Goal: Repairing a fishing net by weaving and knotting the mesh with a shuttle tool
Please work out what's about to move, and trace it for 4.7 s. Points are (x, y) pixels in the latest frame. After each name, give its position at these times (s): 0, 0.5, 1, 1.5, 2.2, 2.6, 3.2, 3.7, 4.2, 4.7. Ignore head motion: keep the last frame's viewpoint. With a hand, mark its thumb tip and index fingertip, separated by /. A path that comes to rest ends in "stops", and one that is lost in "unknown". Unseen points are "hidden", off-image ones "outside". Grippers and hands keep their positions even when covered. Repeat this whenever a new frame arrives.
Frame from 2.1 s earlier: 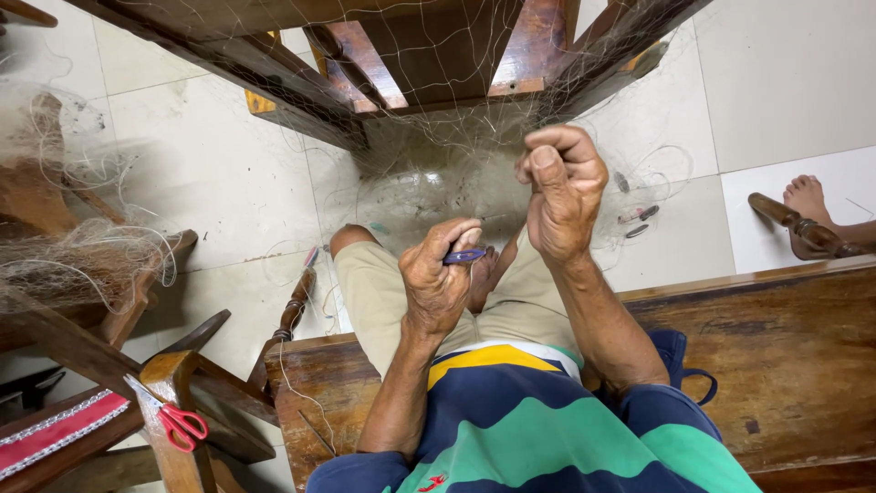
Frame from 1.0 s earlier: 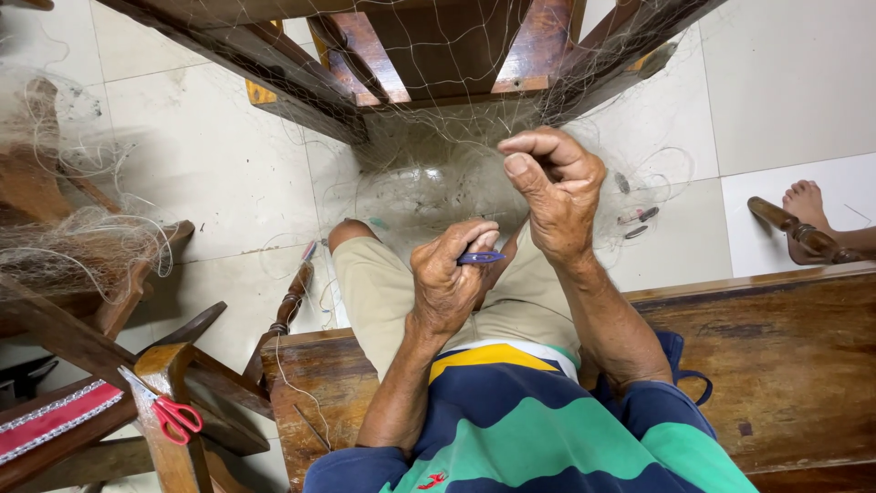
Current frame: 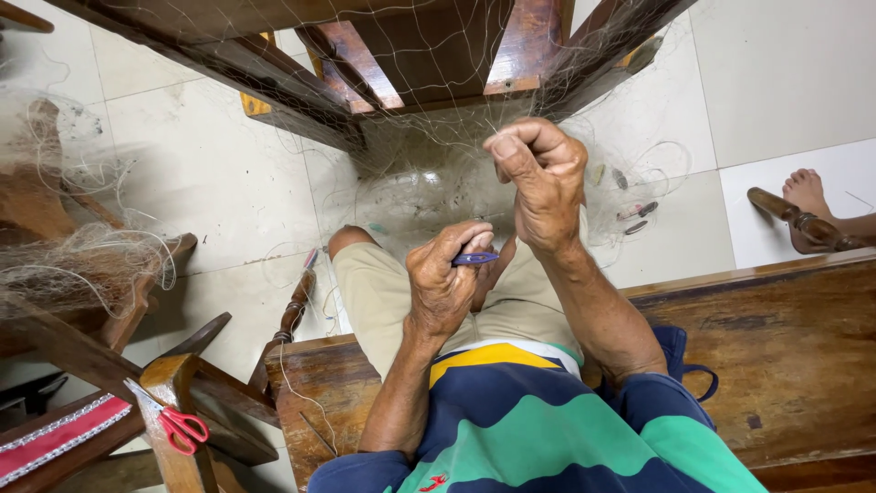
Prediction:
blue netting shuttle: (474, 259) (475, 261) (482, 263) (432, 252) (472, 278) (440, 276) (280, 225) (318, 292) (376, 293) (392, 312)
translucent fishing net: (463, 142) (465, 144) (466, 145) (472, 145) (470, 142) (485, 140) (488, 142) (505, 138) stops
left hand: (484, 233)/(489, 229) (487, 233)/(492, 232) (496, 236)/(502, 235) (447, 245)/(440, 223) (488, 272)/(498, 265) (437, 253)/(452, 244) (266, 211)/(274, 192) (327, 282)/(338, 277) (375, 278)/(387, 272) (388, 294)/(401, 290)
right hand: (498, 140)/(491, 141) (502, 154)/(498, 155) (488, 173)/(492, 176) (516, 156)/(517, 170) (519, 143)/(514, 152) (539, 146)/(531, 160) (559, 147)/(551, 160) (557, 124)/(545, 136) (547, 152)/(535, 161) (542, 152)/(529, 161)

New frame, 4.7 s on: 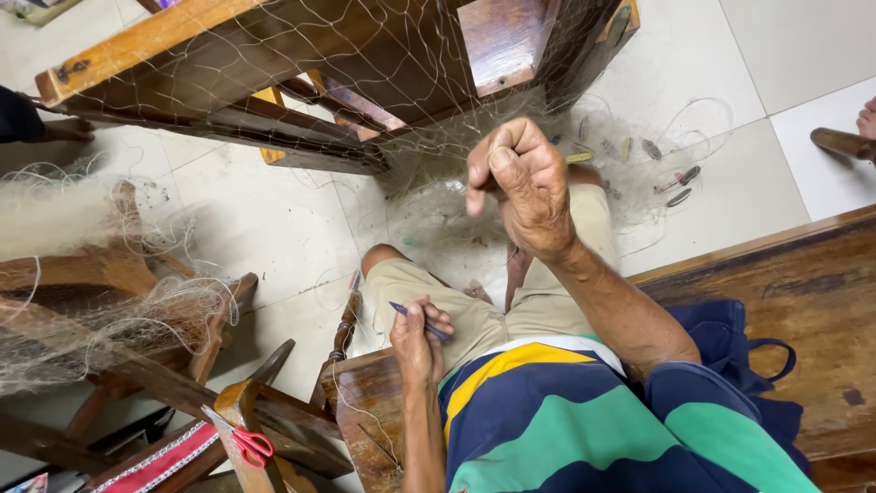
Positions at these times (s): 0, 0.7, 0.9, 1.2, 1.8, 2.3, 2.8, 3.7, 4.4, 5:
blue netting shuttle: (419, 320) (429, 115) (477, 92) (490, 114) (478, 129) (484, 144) (501, 157) (556, 331) (516, 358) hidden
translucent fishing net: (457, 145) (465, 157) (468, 160) (474, 165) (471, 171) (467, 180) (460, 201) (446, 142) (443, 142) (453, 138)
left hand: (413, 304)/(426, 298) (392, 86)/(412, 90) (474, 76)/(460, 82) (485, 95)/(462, 95) (473, 100)/(460, 106) (485, 119)/(482, 130) (493, 162)/(488, 128) (590, 337)/(585, 341) (513, 347)/(522, 337) (543, 347)/(552, 336)
right hand: (497, 148)/(492, 159) (514, 140)/(515, 140) (514, 141)/(516, 145) (518, 146)/(518, 151) (509, 151)/(511, 157) (507, 143)/(509, 149) (472, 161)/(490, 137) (485, 158)/(483, 165) stops

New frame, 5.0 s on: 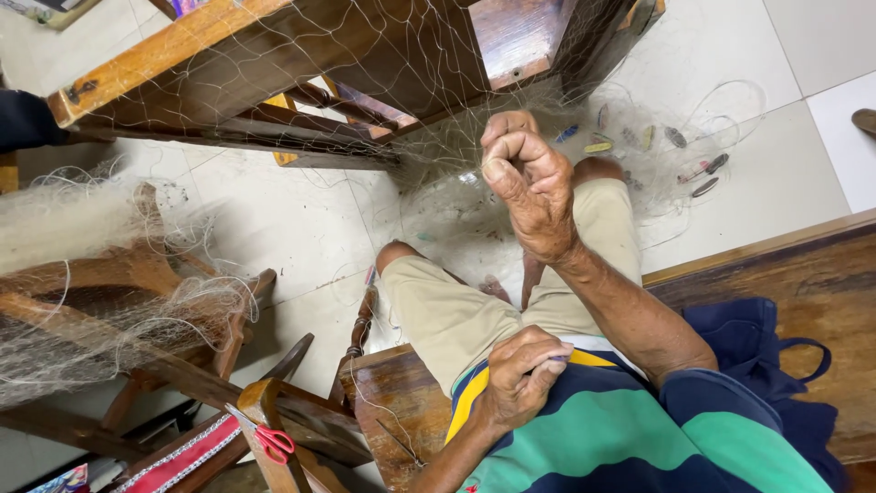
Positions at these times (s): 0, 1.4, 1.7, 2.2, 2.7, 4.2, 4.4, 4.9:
blue netting shuttle: hidden (436, 182) (429, 174) (432, 163) (448, 279) (446, 252) (456, 241) (483, 280)
translucent fishing net: (463, 145) (471, 125) (468, 128) (468, 128) (456, 146) (448, 152) (451, 149) (444, 154)
left hand: (560, 360)/(570, 348) (454, 178)/(458, 138) (440, 172)/(450, 132) (438, 161)/(444, 109) (473, 248)/(470, 223) (487, 240)/(456, 207) (489, 213)/(478, 199) (503, 254)/(507, 247)

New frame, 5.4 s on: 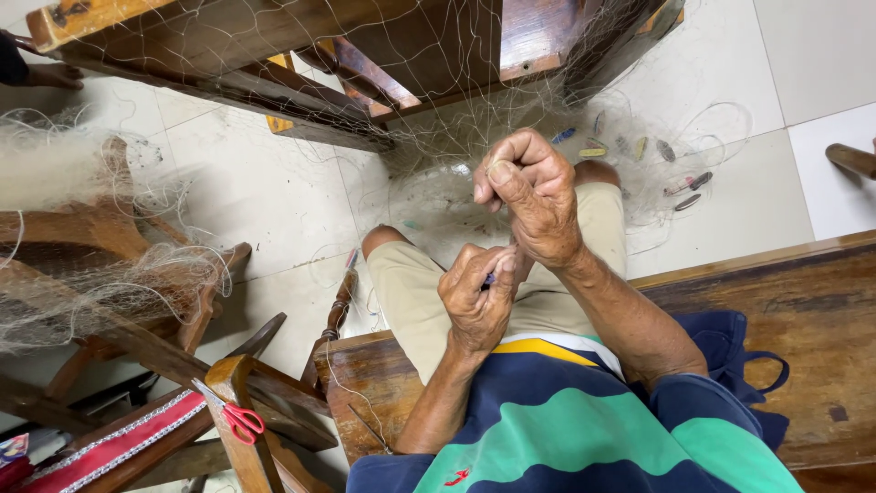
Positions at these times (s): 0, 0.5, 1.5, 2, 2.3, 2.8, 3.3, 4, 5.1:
blue netting shuttle: (487, 279) (488, 280) (471, 278) (461, 287) (469, 291) (466, 292) (458, 288) (449, 287) (449, 285)
left hand: (507, 257)/(514, 249) (508, 257)/(515, 250) (489, 254)/(496, 250) (477, 262)/(483, 263) (485, 265)/(491, 271) (482, 267)/(489, 275) (478, 263)/(483, 262) (469, 263)/(476, 266) (468, 262)/(475, 266)
right hand: (496, 163)/(495, 173) (492, 161)/(483, 165) (486, 135)/(489, 152) (495, 125)/(491, 150) (499, 128)/(492, 152) (491, 128)/(483, 152) (502, 127)/(487, 131) (505, 186)/(519, 146) (471, 218)/(471, 200)

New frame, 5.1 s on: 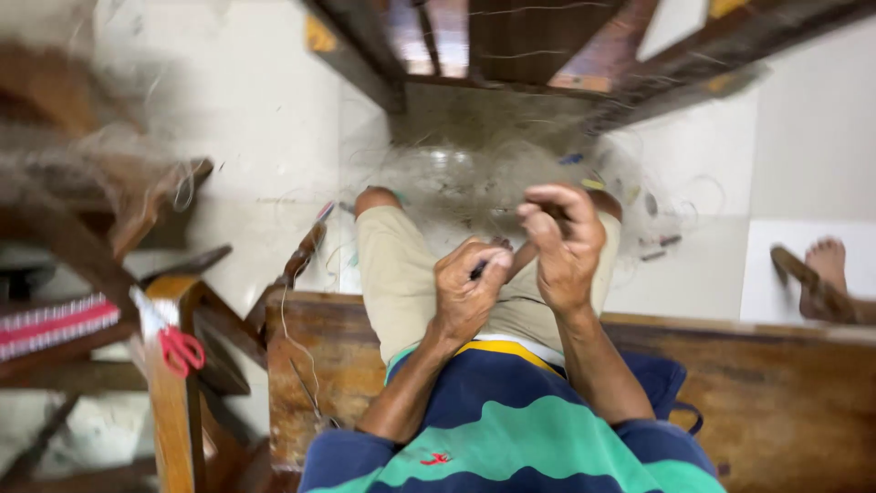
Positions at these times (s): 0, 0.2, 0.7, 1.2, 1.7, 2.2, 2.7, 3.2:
blue netting shuttle: (479, 268) (490, 254) (512, 235) (510, 233) (509, 233) (516, 230) (558, 222) (616, 198)
red-handled scissors: (170, 337) (170, 337) (170, 337) (170, 337) (187, 321) (207, 340) (531, 270) (565, 256)
left hand: (507, 251)/(511, 257) (508, 241)/(512, 243) (524, 241)/(529, 232) (333, 295)/(311, 278) (210, 341)/(170, 334) (233, 353)/(200, 342) (534, 299)/(521, 285) (555, 278)/(556, 258)
right hand: (529, 209)/(532, 191) (498, 272)/(516, 211) (506, 237)/(515, 234) (528, 214)/(534, 216) (522, 216)/(532, 212) (517, 213)/(523, 216) (569, 210)/(562, 214) (614, 196)/(607, 200)

